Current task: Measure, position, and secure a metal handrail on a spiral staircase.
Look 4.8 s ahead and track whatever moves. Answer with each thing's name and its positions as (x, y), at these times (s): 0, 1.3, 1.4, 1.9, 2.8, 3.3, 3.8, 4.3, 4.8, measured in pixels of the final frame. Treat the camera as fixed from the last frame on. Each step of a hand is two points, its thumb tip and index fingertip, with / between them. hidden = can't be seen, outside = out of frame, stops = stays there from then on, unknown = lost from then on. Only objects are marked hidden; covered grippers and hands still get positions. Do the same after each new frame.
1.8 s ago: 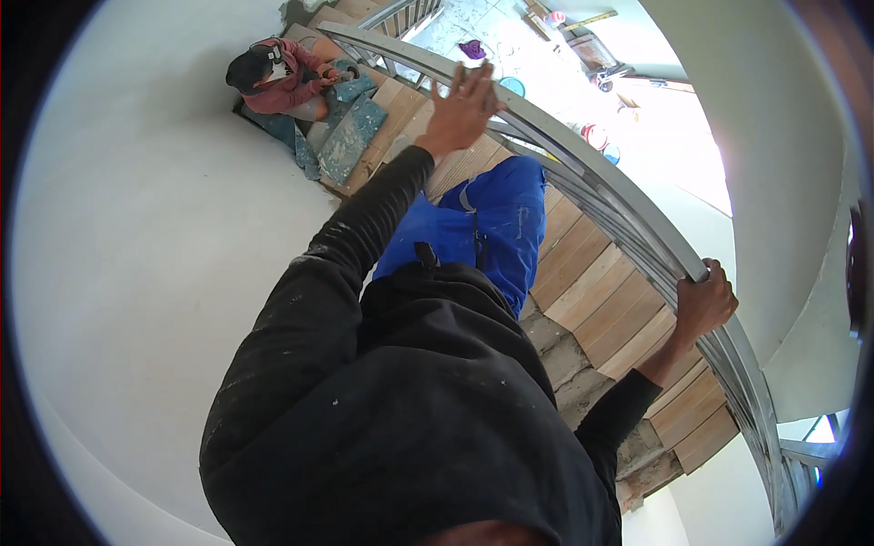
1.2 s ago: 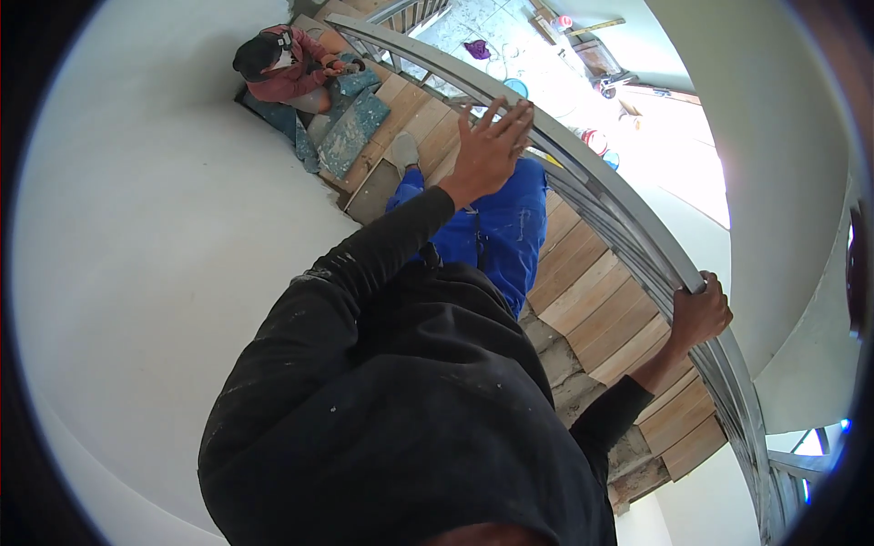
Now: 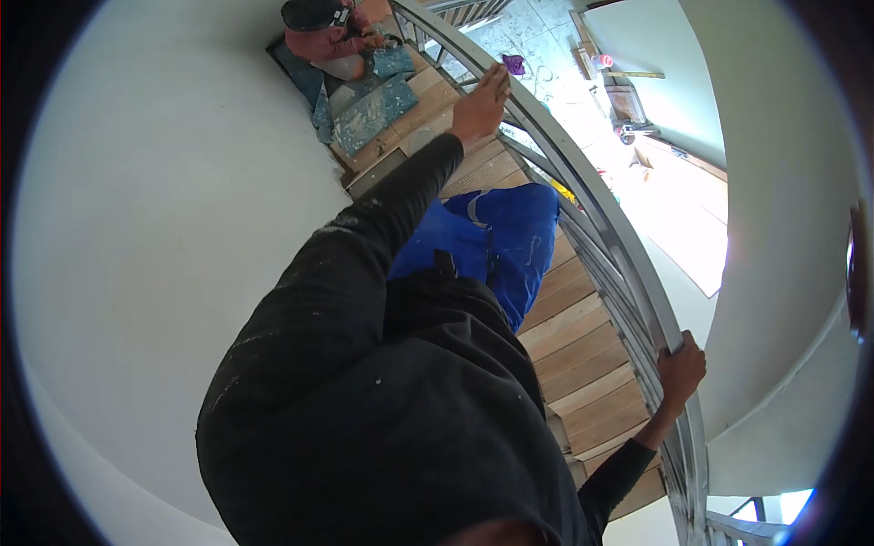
folded brown sandpaper: (500, 81) (487, 62) (449, 39) (414, 18) (452, 29) (427, 22) (403, 16) (499, 65) (454, 42)
left hand: (501, 85)/(497, 64) (489, 68)/(485, 48) (459, 44)/(454, 28) (428, 22)/(422, 12) (448, 27)/(438, 18) (411, 16)/(408, 7) (421, 21)/(414, 11) (496, 70)/(490, 51) (471, 52)/(458, 37)
right hand: (668, 348)/(681, 338) (676, 367)/(689, 349) (677, 362)/(688, 347) (675, 352)/(686, 333) (678, 366)/(689, 351) (675, 353)/(685, 338) (674, 356)/(685, 341) (677, 367)/(689, 352) (680, 365)/(690, 350)

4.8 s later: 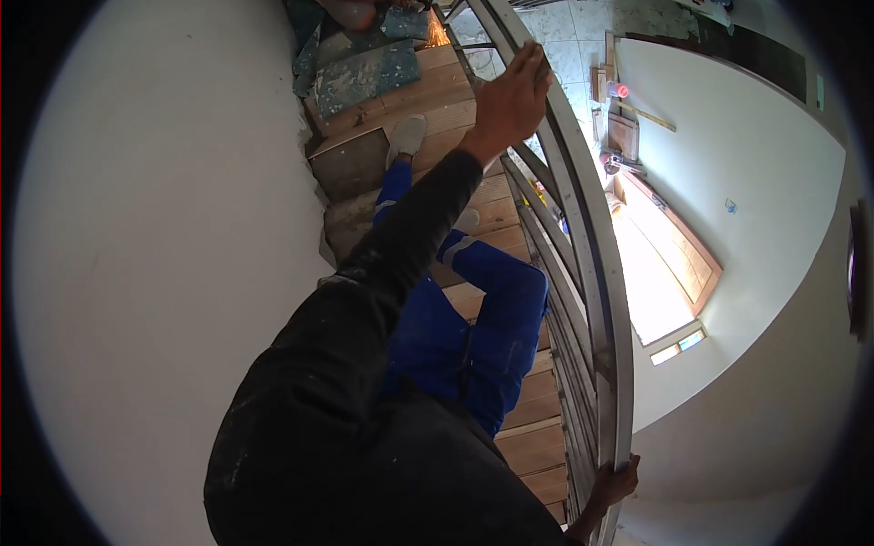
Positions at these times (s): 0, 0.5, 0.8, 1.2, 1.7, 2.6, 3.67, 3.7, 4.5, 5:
folded brown sandpaper: (538, 64) (551, 75) (587, 172) (619, 340) (628, 403) (556, 436) outside outside outside hidden
left hand: (555, 90)/(545, 60) (561, 99)/(554, 67) (576, 193)/(589, 158) (603, 343)/(631, 321) (608, 408)/(638, 391) (564, 440)/(572, 428) unknown
right hand: (611, 468)/(625, 460) (612, 466)/(625, 458) (612, 467)/(626, 459) (611, 465)/(625, 455) (611, 448)/(630, 445) (611, 446)/(634, 447) outside outside outside unknown

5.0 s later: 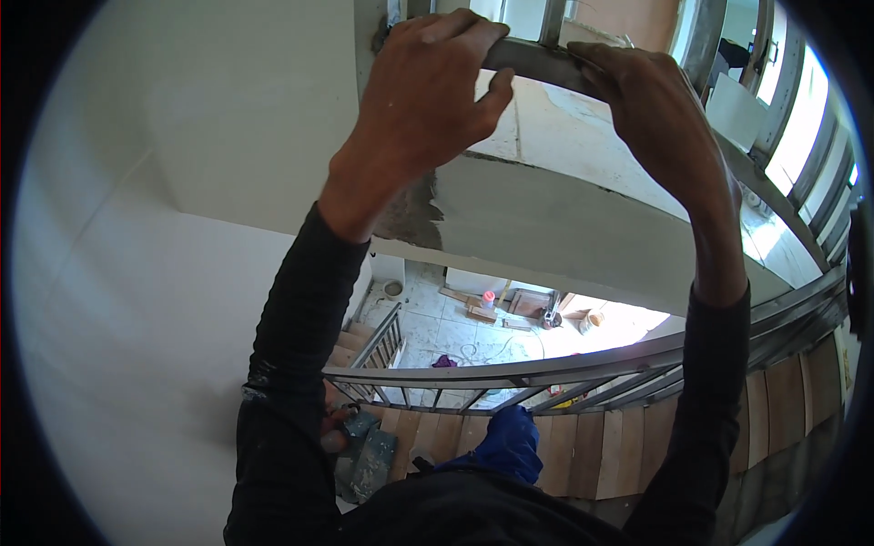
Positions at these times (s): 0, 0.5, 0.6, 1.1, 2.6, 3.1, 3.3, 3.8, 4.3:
folded brown sandpaper: (584, 57) (651, 89) (646, 69) hidden hidden hidden hidden (334, 27) (342, 27)
left hand: (503, 79)/(494, 31) (450, 72)/(446, 29) (400, 55)/(393, 11) (407, 79)/(379, 61) outside outside (356, 44)/(362, 36) (354, 23)/(370, 22) (365, 22)/(378, 21)
right hand: (618, 79)/(606, 68) (668, 101)/(653, 80) (659, 86)/(643, 63) (411, 44)/(414, 41) unknown

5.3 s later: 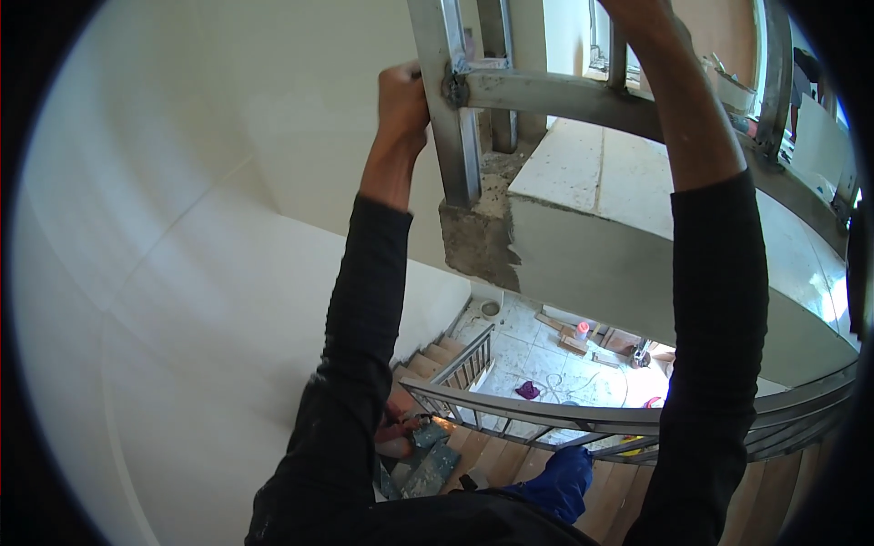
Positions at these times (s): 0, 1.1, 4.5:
folded brown sandpaper: (414, 72) outside (483, 123)
left hand: (441, 66)/(450, 66) outside (459, 126)/(493, 116)

